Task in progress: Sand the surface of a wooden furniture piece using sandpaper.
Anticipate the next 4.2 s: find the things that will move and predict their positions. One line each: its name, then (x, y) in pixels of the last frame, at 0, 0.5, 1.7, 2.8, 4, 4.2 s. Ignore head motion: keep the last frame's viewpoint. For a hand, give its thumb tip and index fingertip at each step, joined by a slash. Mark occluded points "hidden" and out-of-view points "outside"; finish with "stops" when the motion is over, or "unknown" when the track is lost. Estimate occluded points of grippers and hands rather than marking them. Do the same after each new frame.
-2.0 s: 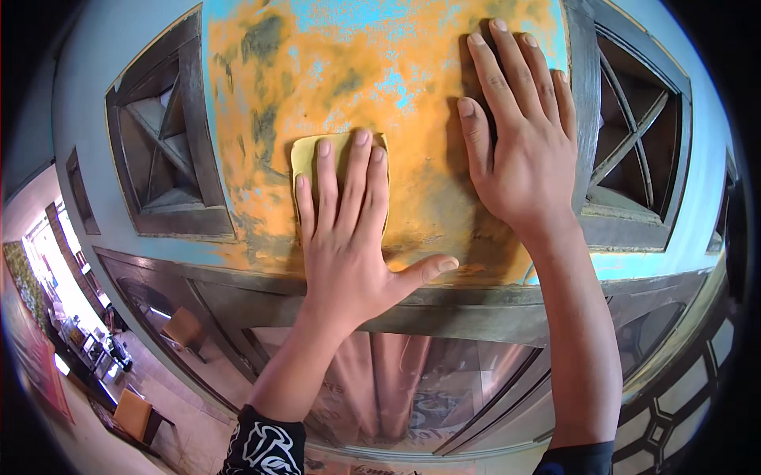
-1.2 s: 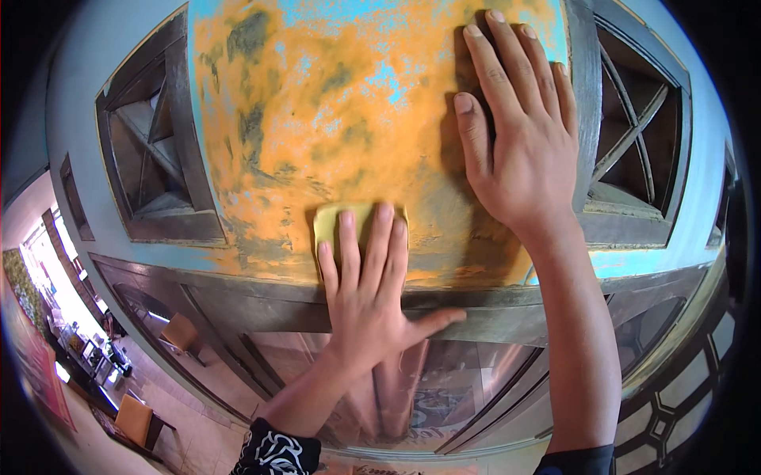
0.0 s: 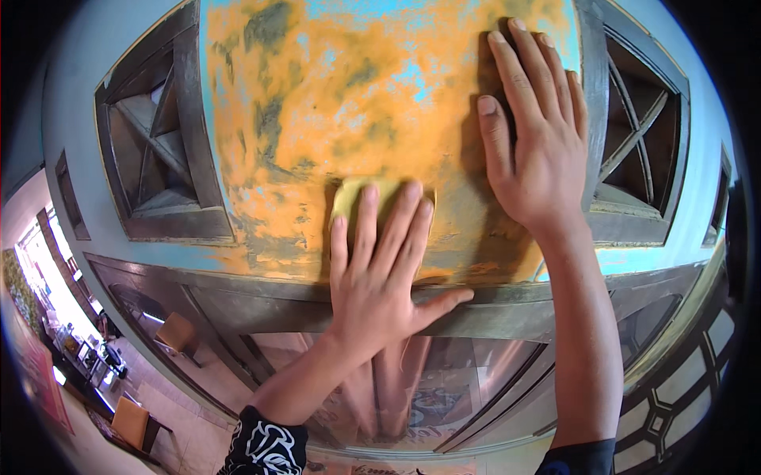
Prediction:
yellow sandpaper sheet: (383, 223) (356, 233) hidden (305, 179) (330, 241) hidden
left hand: (463, 296)/(414, 206) (443, 296)/(391, 204) unknown
right hand: (490, 94)/(492, 32) (500, 94)/(501, 34) (476, 122)/(514, 54) (474, 126)/(512, 60) (481, 83)/(507, 12) (487, 77)/(513, 20)

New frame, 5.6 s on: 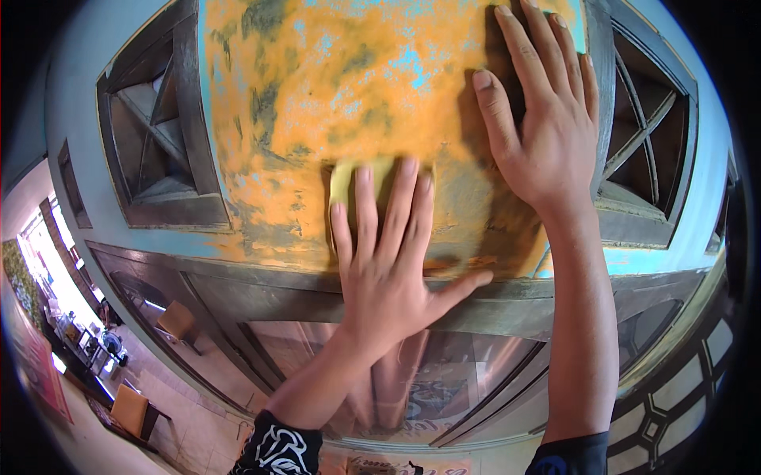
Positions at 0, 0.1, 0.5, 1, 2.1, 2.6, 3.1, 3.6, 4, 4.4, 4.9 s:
yellow sandpaper sheet: (382, 208) (382, 181) (382, 197) (381, 217) (306, 186) (292, 231) (286, 205) (279, 213) (284, 221) (290, 230) (307, 190)
left hand: (480, 272)/(414, 181) (490, 257)/(419, 159) unknown
right hand: (491, 65)/(517, 8) (493, 66)/(519, 11) (491, 67)/(518, 13) (487, 67)/(515, 12) (496, 74)/(511, 11) (505, 82)/(521, 23) (510, 82)/(531, 27) (511, 100)/(536, 45) (512, 103)/(536, 47) (508, 104)/(534, 46) (504, 109)/(531, 50)

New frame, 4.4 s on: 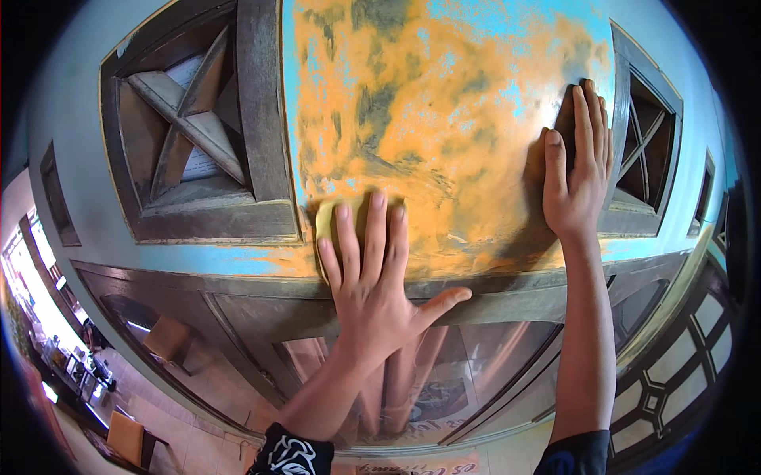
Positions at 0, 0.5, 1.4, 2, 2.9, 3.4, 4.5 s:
yellow sandpaper sheet: (361, 239) (377, 198) (414, 226) (437, 244) (469, 210) (454, 247) (367, 219)
left hand: (466, 281)/(391, 193) (479, 262)/(409, 169) unknown
right hand: (555, 132)/(577, 87) (551, 135)/(574, 90) (543, 121)/(566, 70) (548, 130)/(564, 80) unknown

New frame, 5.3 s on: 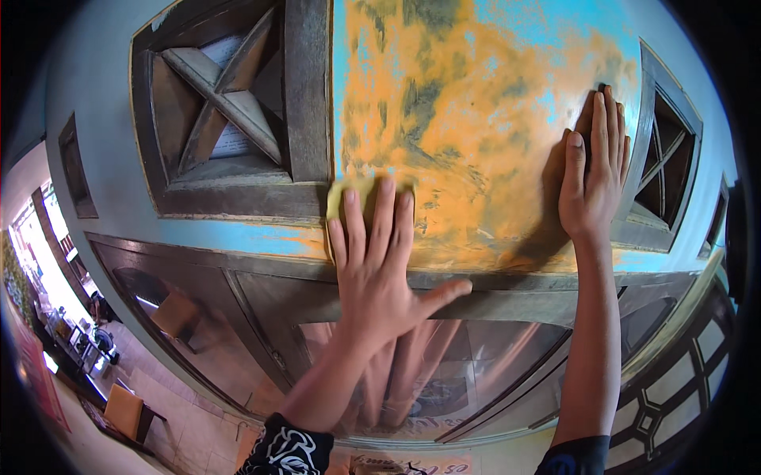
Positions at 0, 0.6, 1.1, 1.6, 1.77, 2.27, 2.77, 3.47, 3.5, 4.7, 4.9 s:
yellow sandpaper sheet: (370, 223) (375, 202) (386, 241) (408, 204) (418, 237) (448, 200) (480, 238) (494, 214) (491, 197) (391, 195) (374, 195)
left hand: (467, 281)/(402, 194) (477, 273)/(407, 178) (484, 282)/(420, 199) (501, 268)/(437, 178) (506, 286)/(450, 201) (532, 267)/(477, 169) (548, 294)/(507, 210) (568, 274)/(519, 185) (570, 269)/(520, 179) unknown
right hand: (577, 135)/(596, 92) (577, 135)/(595, 92) (575, 135)/(595, 93) (573, 128)/(591, 85) (589, 101)/(600, 58) (576, 137)/(589, 91) (574, 152)/(587, 105) (575, 156)/(586, 110) (579, 155)/(588, 109) (578, 164)/(596, 118) (567, 166)/(596, 121)

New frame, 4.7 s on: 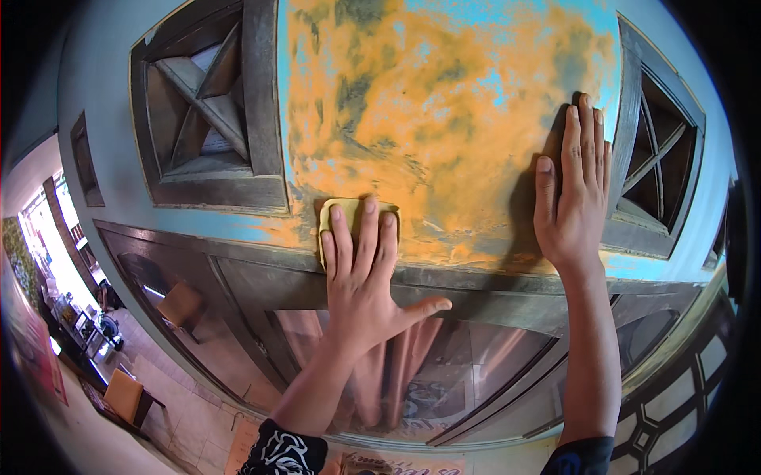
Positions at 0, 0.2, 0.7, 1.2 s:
yellow sandpaper sheet: (347, 190) (332, 190) (327, 239) (325, 195)

